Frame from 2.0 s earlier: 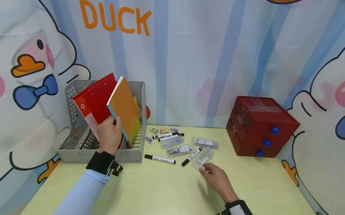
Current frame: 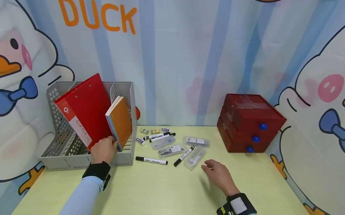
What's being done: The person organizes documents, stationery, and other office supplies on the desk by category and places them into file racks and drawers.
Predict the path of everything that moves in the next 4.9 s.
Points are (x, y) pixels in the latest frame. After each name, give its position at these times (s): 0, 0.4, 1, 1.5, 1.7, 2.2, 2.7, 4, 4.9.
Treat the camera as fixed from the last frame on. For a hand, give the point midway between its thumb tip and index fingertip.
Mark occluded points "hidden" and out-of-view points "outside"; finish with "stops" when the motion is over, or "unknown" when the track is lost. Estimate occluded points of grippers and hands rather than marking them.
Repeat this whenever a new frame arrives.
red drawer with blue knob: (261, 124) (261, 124) (261, 124) (261, 124) (261, 124) (263, 124) (269, 131) (273, 136) (274, 137)
left hand: (120, 140) (118, 141) (131, 139) (150, 151) (150, 162) (146, 169) (145, 171) (151, 160) (149, 156)
right hand: (201, 160) (208, 158) (235, 145) (250, 136) (253, 131) (257, 130) (268, 140) (277, 150) (217, 145)

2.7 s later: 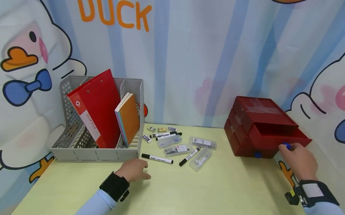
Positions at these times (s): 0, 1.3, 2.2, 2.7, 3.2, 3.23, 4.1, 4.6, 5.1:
red drawer with blue knob: (280, 137) (284, 142) stops
black and white marker: (157, 159) (157, 159) (160, 160) (161, 164) (182, 170) (182, 170) (205, 154) (252, 131) (274, 133)
left hand: (150, 169) (156, 158) (155, 155) (155, 159) (177, 166) (177, 166) (159, 165) stops
right hand: (278, 146) (287, 156) (224, 147) (201, 158) (184, 165) (184, 166) (207, 156) (248, 135) (270, 140)

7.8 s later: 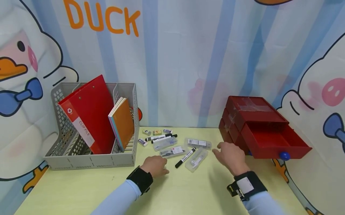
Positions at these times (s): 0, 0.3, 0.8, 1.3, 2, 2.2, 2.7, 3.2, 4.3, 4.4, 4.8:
black and white marker: (185, 158) (185, 158) (187, 157) (179, 159) (176, 162) (178, 164) (181, 161) (204, 138) (260, 127) (262, 128) (264, 131)
left hand: (166, 165) (173, 164) (177, 163) (165, 161) (165, 160) (167, 159) (164, 158) (156, 163) stops
right hand: (212, 148) (204, 157) (201, 161) (198, 160) (184, 161) (184, 163) (188, 161) (206, 143) (257, 133) (260, 134) (263, 137)

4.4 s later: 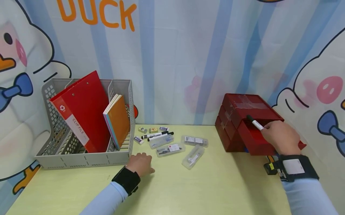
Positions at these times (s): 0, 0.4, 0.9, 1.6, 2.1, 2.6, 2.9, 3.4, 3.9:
left hand: (152, 163) (152, 163) (152, 164) (153, 164) (154, 161) (153, 157) (148, 156) (150, 150) (153, 141)
right hand: (257, 132) (259, 135) (248, 135) (247, 136) (247, 132) (228, 125) (211, 134) (200, 143) (191, 154)

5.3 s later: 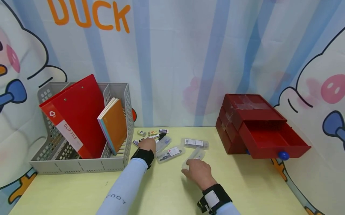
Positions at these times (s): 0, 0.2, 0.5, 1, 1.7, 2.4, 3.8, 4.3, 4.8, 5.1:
black and white marker: (157, 140) (157, 141) (156, 141) (169, 145) (186, 158) (205, 144) (256, 129) (252, 135) (253, 137) (254, 138)
left hand: (154, 143) (153, 145) (153, 145) (164, 149) (184, 163) (163, 157) (158, 158) (158, 158) (155, 154) (152, 152)
right hand: (184, 163) (183, 163) (184, 162) (183, 156) (185, 154) (201, 138) (251, 135) (250, 138) (243, 131) (227, 128)

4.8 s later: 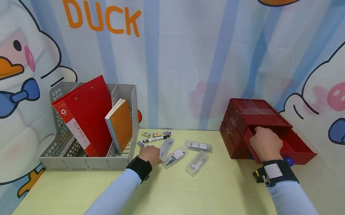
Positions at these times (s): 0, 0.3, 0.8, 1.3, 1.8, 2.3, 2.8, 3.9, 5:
black and white marker: (156, 139) (156, 139) (156, 139) (158, 138) (160, 142) (159, 139) (185, 147) (202, 153) (265, 132)
left hand: (159, 156) (156, 153) (155, 143) (156, 140) (157, 145) (156, 143) (178, 151) (175, 158) (164, 156)
right hand: (247, 136) (231, 131) (199, 155) (195, 159) (192, 161) (191, 162) (186, 153) (199, 150) (261, 138)

